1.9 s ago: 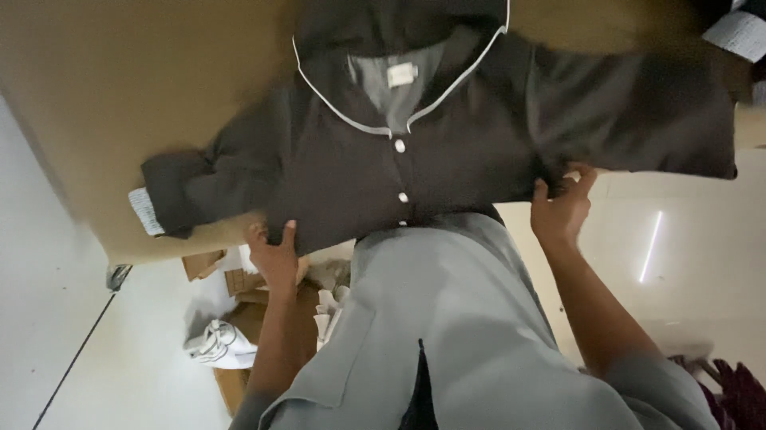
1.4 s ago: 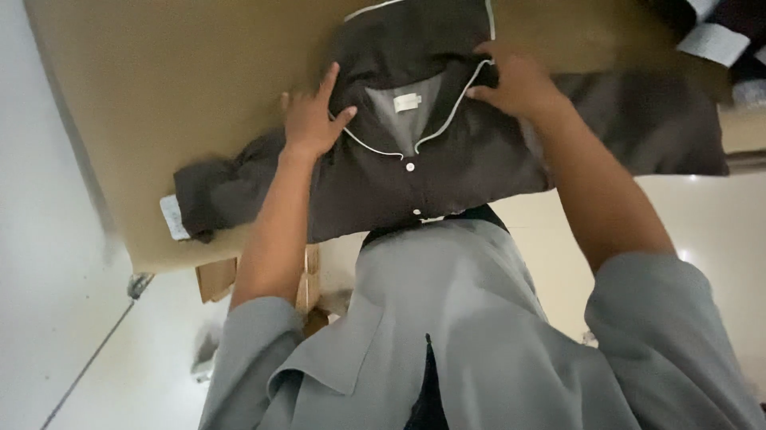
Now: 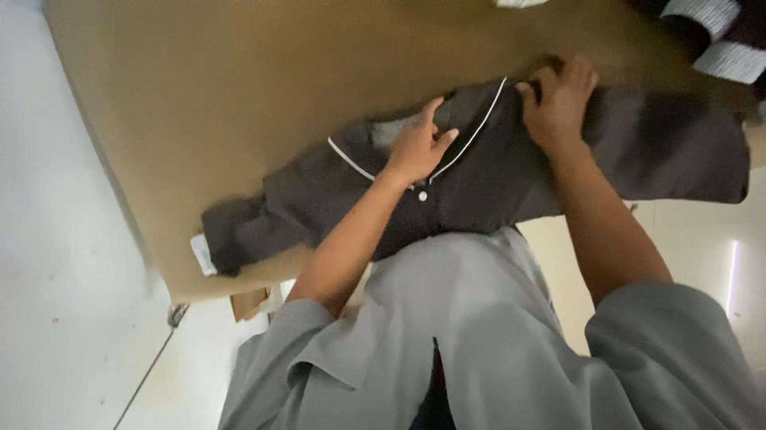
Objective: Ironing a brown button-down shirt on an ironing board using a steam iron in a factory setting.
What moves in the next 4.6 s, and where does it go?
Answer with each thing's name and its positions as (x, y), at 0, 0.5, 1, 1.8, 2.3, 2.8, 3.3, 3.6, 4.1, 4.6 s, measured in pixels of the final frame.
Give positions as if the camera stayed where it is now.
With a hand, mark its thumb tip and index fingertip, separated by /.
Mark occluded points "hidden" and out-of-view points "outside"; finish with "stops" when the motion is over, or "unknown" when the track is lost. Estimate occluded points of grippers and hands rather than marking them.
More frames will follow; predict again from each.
brown button-down shirt with white pockets: (427, 201) (460, 188) (463, 180) (451, 176) (448, 179) (447, 180) (460, 181) (465, 184) (458, 199) (464, 196)
left hand: (455, 130)/(444, 101) (478, 96)/(440, 51) (457, 135)/(449, 102) (462, 86)/(437, 47) (480, 69)/(448, 31) (471, 88)/(439, 34) (483, 80)/(459, 45) (494, 81)/(453, 43) (461, 131)/(432, 115) (497, 127)/(466, 80)
right hand: (521, 82)/(541, 75) (518, 79)/(543, 63) (481, 86)/(487, 75) (507, 69)/(514, 61) (511, 73)/(509, 65) (513, 78)/(519, 73) (520, 60)/(524, 51) stops

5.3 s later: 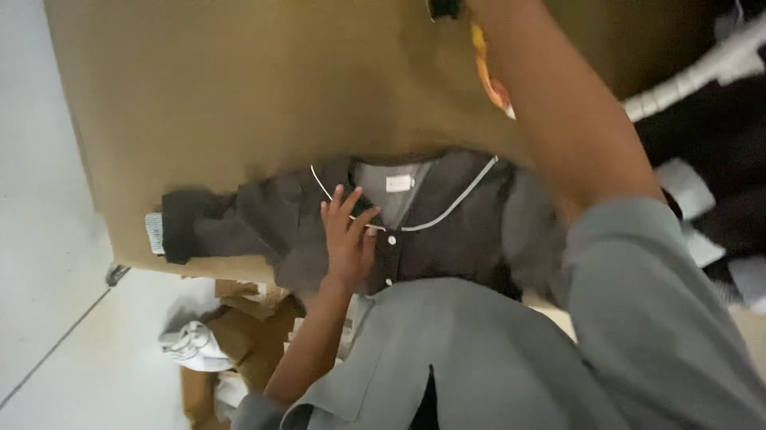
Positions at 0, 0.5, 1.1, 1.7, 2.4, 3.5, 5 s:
brown button-down shirt with white pockets: (395, 245) (397, 243) (402, 247) (385, 249) (382, 248) (369, 245) (396, 249)
black steam iron with hose: hidden hidden (482, 184) (485, 181) (485, 181) (485, 181) (449, 240)
left hand: (377, 228)/(380, 207) (333, 167)/(326, 146) (240, 187)/(220, 193) (258, 167)/(268, 167) (383, 167)/(375, 158) (292, 169)/(290, 166) (301, 161)/(299, 160)

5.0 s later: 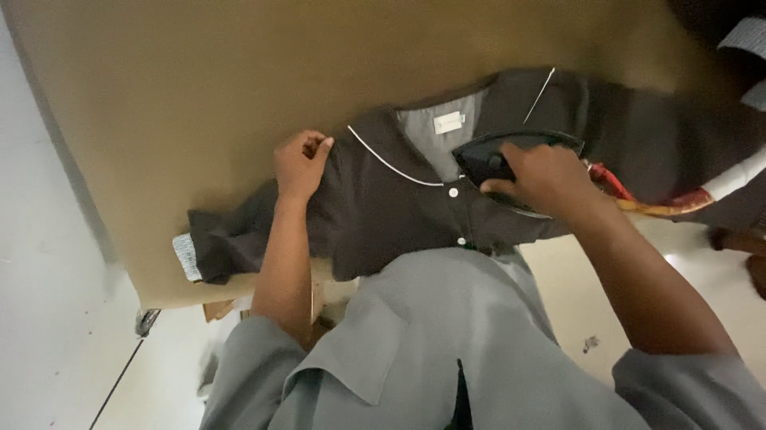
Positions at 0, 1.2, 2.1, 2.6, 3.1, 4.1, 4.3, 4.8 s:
brown button-down shirt with white pockets: (455, 203) (434, 196) (492, 193) (474, 190) (445, 201) outside outside (357, 20)
black steam iron with hose: (517, 170) (308, 76) (562, 83) (544, 43) outside stops
left hand: (327, 140)/(323, 140) (289, 214)/(292, 209) (478, 193)/(480, 174) (473, 197)/(467, 185) (286, 213)/(235, 224) (222, 64)/(180, 49) (243, 112)/(222, 112) (242, 199)/(238, 198)
right hand: (485, 184)/(513, 163) (317, 103)/(323, 51) (525, 88)/(555, 65) (500, 92)/(511, 72) outside unknown

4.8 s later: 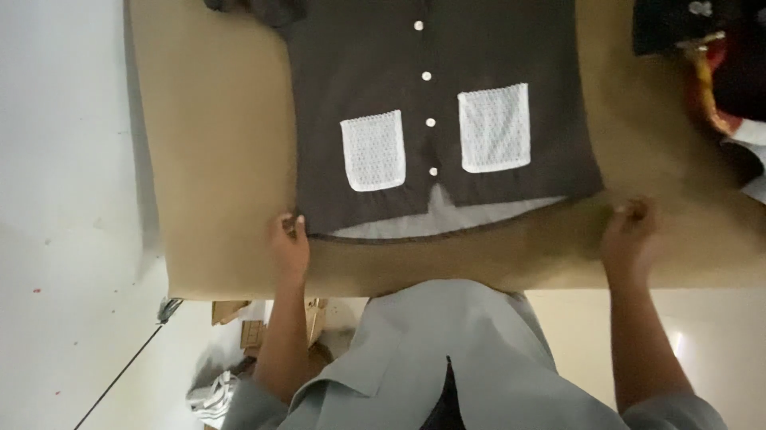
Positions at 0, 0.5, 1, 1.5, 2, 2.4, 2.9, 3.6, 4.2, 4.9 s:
brown button-down shirt with white pockets: (429, 90) (432, 121) (430, 123) (443, 120) (443, 142) (440, 134) (441, 128) (438, 125) (431, 114) (432, 119)
black steam iron with hose: (682, 21) hidden hidden hidden hidden hidden hidden hidden hidden (656, 8)
left hand: (299, 219)/(292, 218) (305, 224)/(300, 225) (304, 226)/(302, 228) (322, 229)/(313, 238) (366, 235)/(364, 220) (428, 213)/(442, 186) (448, 180)/(451, 141) (448, 221)/(454, 172) (314, 214)/(286, 216) (381, 213)/(374, 200)
right hand: (617, 209)/(627, 202) (588, 180)/(598, 179) (595, 192)/(601, 177) (622, 210)/(611, 186) (585, 206)/(582, 197) (473, 215)/(472, 210) (459, 189)/(461, 179) (470, 222)/(466, 211) (593, 180)/(618, 176) outside

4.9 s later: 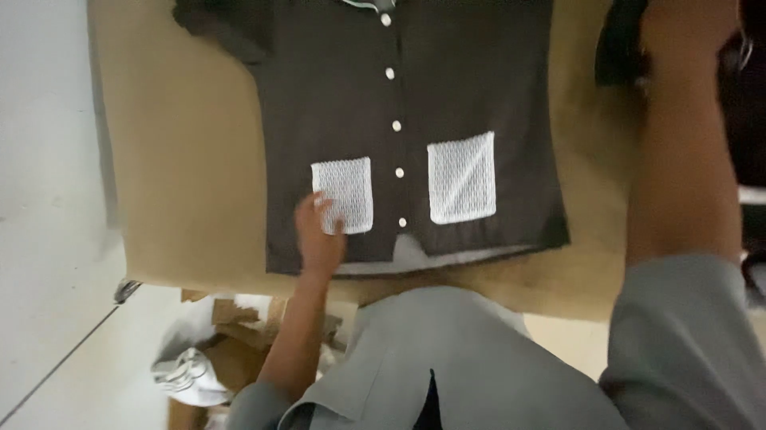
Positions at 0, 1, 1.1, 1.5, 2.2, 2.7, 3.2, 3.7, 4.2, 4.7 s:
black steam iron with hose: (632, 42) (422, 56) (443, 57) (485, 58) (587, 73) (421, 101) (435, 48) (436, 182) (520, 149) (628, 124)
left hand: (338, 217)/(332, 203) (411, 243)/(416, 225) (411, 237)/(413, 220) (390, 82)/(396, 77) (389, 62)/(385, 67) (400, 243)/(394, 212) (400, 247)/(391, 216) (411, 268)/(411, 262) (438, 271)/(432, 244) (258, 226)/(261, 226)
right hand: outside/(696, 4) (413, 19)/(423, 10) unknown

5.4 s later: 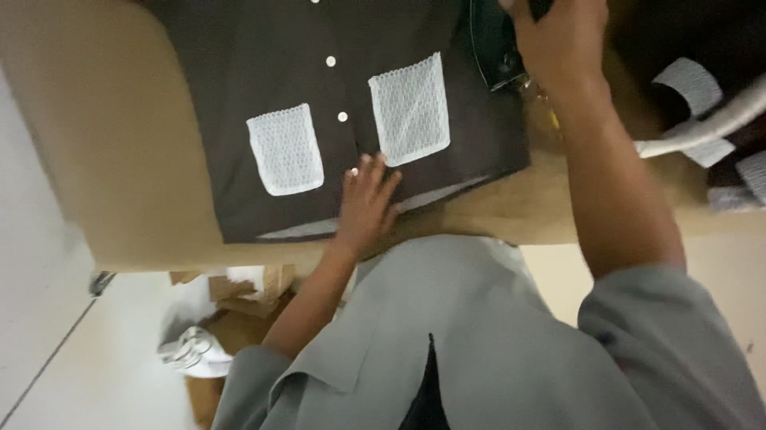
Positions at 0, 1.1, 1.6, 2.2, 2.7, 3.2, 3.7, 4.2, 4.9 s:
brown button-down shirt with white pockets: (341, 93) (357, 90) (354, 109) (356, 137) (367, 147) (369, 141) (368, 135) (371, 148) (363, 160)
black steam iron with hose: hidden (519, 151) (410, 110) (444, 181) (451, 196) (450, 191) (519, 184) (404, 219) (294, 244)
left hand: (395, 206)/(394, 173) (367, 131)/(364, 96) (239, 204)/(218, 200) (230, 224)/(232, 217) (230, 225)/(229, 216) (229, 225)/(228, 218) (225, 229)/(223, 231) (222, 239)/(220, 237) (219, 240)/(213, 237)

